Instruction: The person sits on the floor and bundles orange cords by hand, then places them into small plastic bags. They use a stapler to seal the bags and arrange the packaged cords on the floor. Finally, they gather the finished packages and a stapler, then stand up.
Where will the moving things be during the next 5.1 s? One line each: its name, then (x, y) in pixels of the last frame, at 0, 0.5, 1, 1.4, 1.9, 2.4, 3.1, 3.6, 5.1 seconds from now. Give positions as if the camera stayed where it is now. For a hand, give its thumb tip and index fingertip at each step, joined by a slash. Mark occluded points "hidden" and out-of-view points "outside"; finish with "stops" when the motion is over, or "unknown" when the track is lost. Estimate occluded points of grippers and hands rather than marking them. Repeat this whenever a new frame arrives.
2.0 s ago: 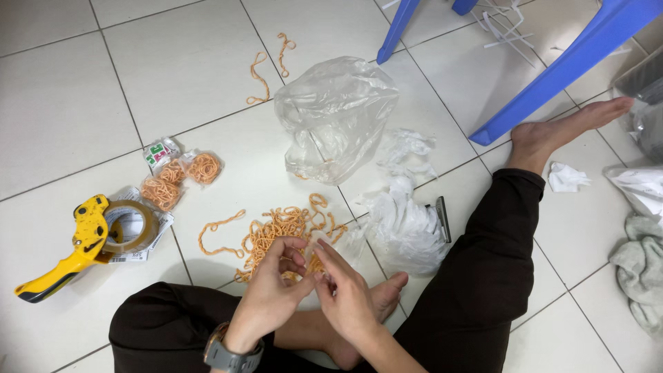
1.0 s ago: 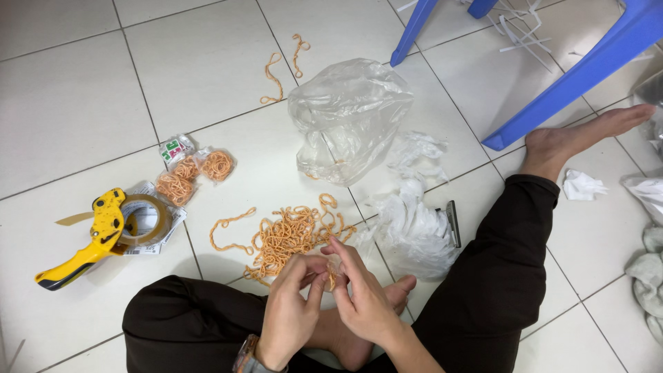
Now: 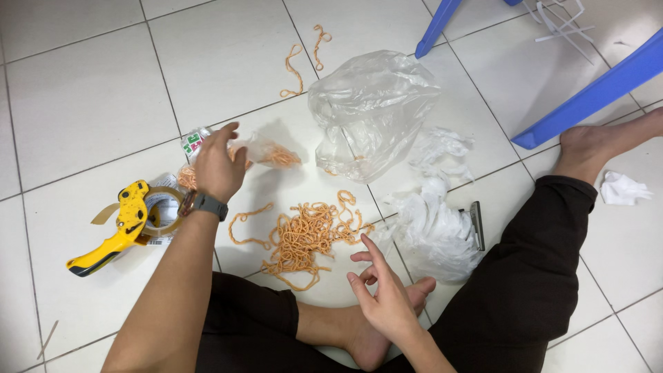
bundle of orange cords: (245, 226) (267, 214) (358, 243) (400, 239) (420, 254) (378, 271) (427, 265) (371, 268) (334, 240)
left hand: (245, 142)/(241, 116) (279, 209)/(275, 207) (360, 256)/(358, 243) (311, 217)/(316, 206) (303, 271)/(309, 268) (334, 268)/(335, 262) (342, 275)/(342, 265) (357, 269)/(356, 265) (310, 234)/(304, 229)
right hand: (350, 280)/(364, 236) (345, 281)/(349, 243) (368, 245)/(365, 229) (412, 237)/(398, 233) (428, 246)/(416, 223) (355, 284)/(356, 247) (442, 241)/(439, 212) (358, 275)/(359, 256) (348, 250)/(341, 242)

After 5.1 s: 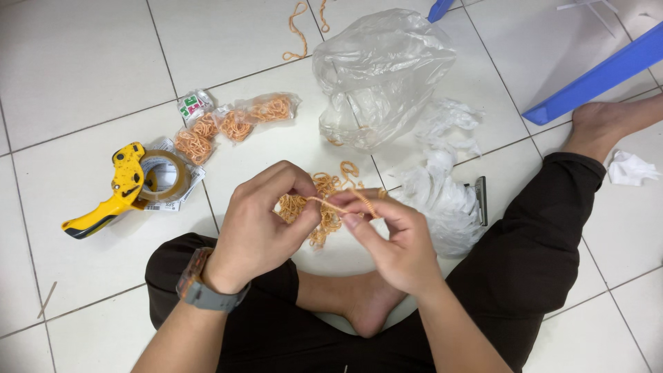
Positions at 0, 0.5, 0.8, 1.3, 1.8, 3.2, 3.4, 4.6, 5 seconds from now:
bundle of orange cords: (342, 205) (482, 217) (472, 210) (473, 209) (536, 226) (384, 212) (389, 212) (384, 228) (302, 220)
left hand: (313, 202)/(308, 196) (241, 148)/(258, 158) (228, 148)/(257, 161) (308, 201)/(329, 199) (262, 183)/(265, 187) (386, 238)/(372, 211) (368, 248)/(363, 239) (272, 262)/(269, 238) (232, 186)/(202, 132)
right hand: (352, 220)/(345, 212) (613, 207)/(594, 224) (595, 205)/(576, 220) (595, 200)/(581, 210) (652, 212)/(623, 232) (469, 205)/(387, 170) (480, 204)/(400, 167) (538, 204)/(499, 212) (427, 239)/(377, 276)

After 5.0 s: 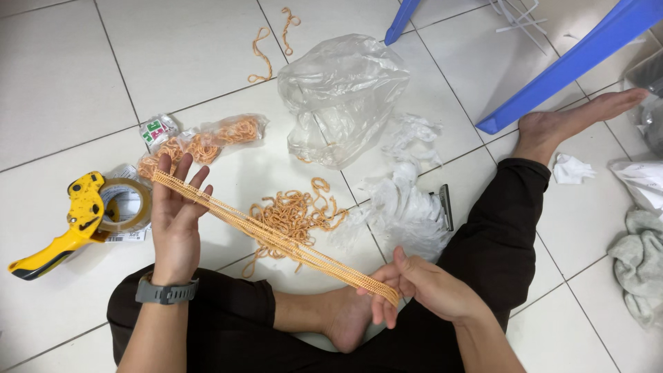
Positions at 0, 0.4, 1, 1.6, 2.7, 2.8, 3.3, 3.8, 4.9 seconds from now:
bundle of orange cords: (276, 238) (304, 245) (346, 273) (359, 239) (306, 248) (299, 244) (296, 247) (297, 245) (325, 245)
small clear plastic bag: hidden hidden hidden hidden (326, 249) (334, 239) (353, 239) (326, 237) (327, 247)
left hand: (201, 209)/(167, 156) (255, 210)/(238, 174) (342, 272)/(353, 271) (353, 268)/(356, 260) (325, 244)/(323, 242) (321, 242)/(322, 244) (317, 246)/(319, 243) (319, 242)/(310, 242) (325, 244)/(330, 223)
right hand: (398, 248)/(355, 288) (411, 237)/(349, 282) (396, 235)/(328, 266) (425, 205)/(405, 218) (330, 261)/(333, 241) (350, 241)/(362, 217) (413, 207)/(396, 225) (336, 247)/(340, 239) (322, 257)/(331, 221)

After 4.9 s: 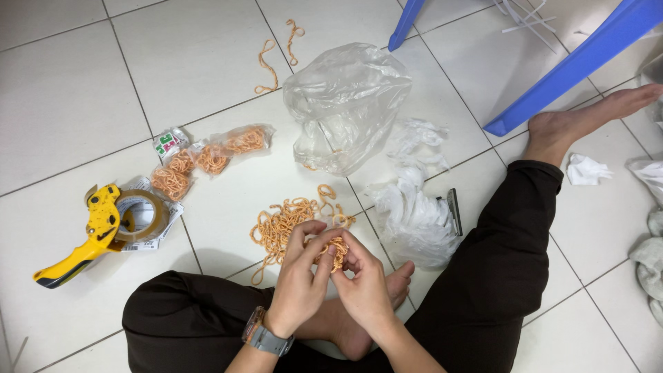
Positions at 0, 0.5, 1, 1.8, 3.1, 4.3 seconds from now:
bundle of orange cords: (334, 252) (325, 256) (258, 233) (199, 195) stops
small clear plastic bag: (335, 254) (325, 254) (249, 235) (208, 203) stops
bunch of orange cord loops: hidden hidden hidden hidden (384, 263) (333, 278)
left hand: (332, 250)/(336, 230) (325, 269)/(319, 229) (223, 231)/(235, 209) (273, 233)/(268, 233) (297, 251)/(294, 248) (319, 249)/(324, 250)
right hand: (330, 263)/(338, 227) (332, 275)/(330, 238) (340, 275)/(333, 247) (345, 290)/(340, 267) (394, 243)/(382, 238) (345, 274)/(333, 280)

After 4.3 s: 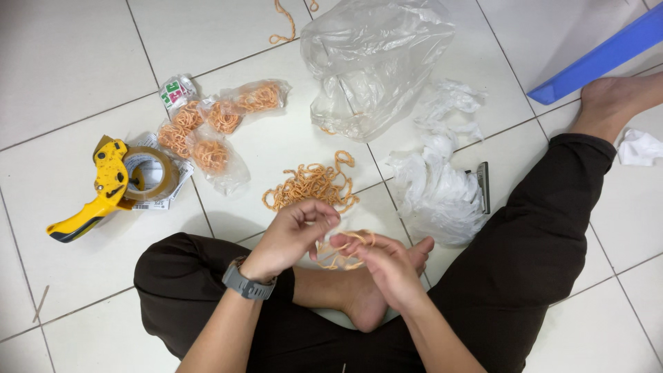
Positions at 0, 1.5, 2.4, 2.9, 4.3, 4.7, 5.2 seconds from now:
bunch of orange cord loops: (347, 249) (448, 265) (446, 232) (438, 236) (431, 241) (412, 226) (427, 230)
loose pile of orange cords: (313, 186) (313, 186) (315, 194) (313, 195) (321, 206) stops
left hand: (333, 219)/(339, 220) (302, 219)/(304, 217) (319, 202)/(310, 201) (303, 159)/(301, 158) (316, 194)/(316, 194) (283, 192)/(287, 192) (288, 207)/(287, 206)
right hand: (360, 246)/(346, 251) (503, 254)/(485, 270) (461, 237)/(444, 205) (445, 238)/(431, 208) (426, 241)/(414, 213) (404, 230)/(393, 203) (416, 227)/(406, 206)

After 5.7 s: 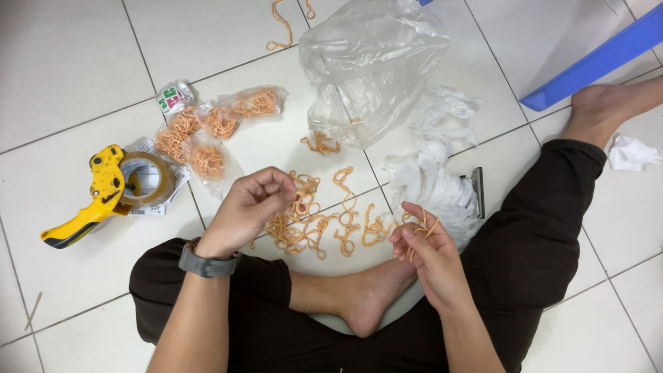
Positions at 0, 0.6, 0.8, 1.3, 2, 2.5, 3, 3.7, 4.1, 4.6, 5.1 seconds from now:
bunch of orange cord loops: (416, 231) (423, 233) (419, 234) (420, 236) (413, 233) (405, 233) (386, 230) (385, 230) (380, 221) (357, 229) (363, 215)
left hand: (292, 195)/(292, 194) (305, 232)/(297, 230) (304, 239)/(299, 238) (322, 201)/(321, 189) (303, 189)/(301, 184) (308, 173)/(303, 167) (302, 195)/(299, 197) (294, 214)/(295, 210) (331, 238)/(328, 233) (318, 210)/(320, 210) (332, 224)/(332, 204)
right hand: (408, 230)/(403, 206) (413, 230)/(407, 209) (408, 232)/(403, 211) (412, 235)/(405, 213) (402, 234)/(396, 214) (393, 236)/(387, 214) (391, 211)/(372, 208) (401, 207)/(374, 204) (362, 233)/(361, 208) (369, 214)/(347, 217) (397, 188)/(357, 195)

